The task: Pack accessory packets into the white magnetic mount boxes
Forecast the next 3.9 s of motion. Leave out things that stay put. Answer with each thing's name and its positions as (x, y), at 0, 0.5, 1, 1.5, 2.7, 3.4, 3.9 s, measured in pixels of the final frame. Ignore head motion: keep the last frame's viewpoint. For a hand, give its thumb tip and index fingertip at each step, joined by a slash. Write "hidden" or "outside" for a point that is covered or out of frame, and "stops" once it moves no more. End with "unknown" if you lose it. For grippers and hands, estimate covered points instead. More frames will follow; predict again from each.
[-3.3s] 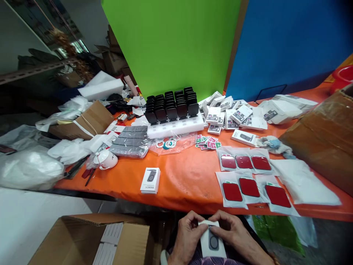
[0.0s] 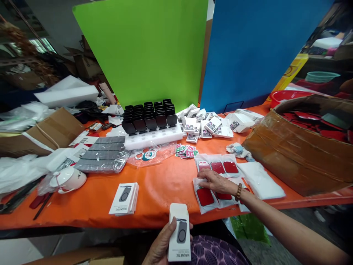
white magnetic mount box: (179, 234) (180, 238) (192, 240) (197, 249) (200, 251) (203, 253) (203, 256)
red pad in a clear packet: (205, 196) (204, 197) (190, 203) (193, 218) hidden hidden hidden
left hand: (176, 217)/(188, 225) (178, 220)/(188, 226) (188, 236)/(200, 229) (198, 259)/(207, 239) (192, 239)/(192, 232) (194, 227)/(187, 225) (196, 241)/(195, 240)
right hand: (200, 183)/(201, 184) (199, 191)/(192, 182) (186, 199)/(180, 191) (191, 215)/(186, 206) (202, 224)/(202, 221) (202, 231)/(202, 232) (204, 239)/(203, 245)

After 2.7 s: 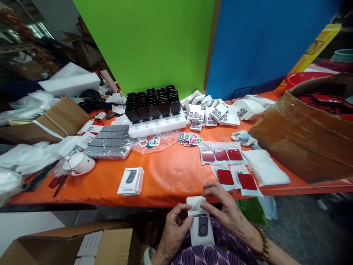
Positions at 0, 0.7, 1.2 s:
left hand: (194, 216)/(193, 210) (196, 206)/(189, 205) (197, 218)/(196, 217)
right hand: (203, 204)/(204, 201) (203, 210)/(203, 210) (204, 216)/(203, 221)

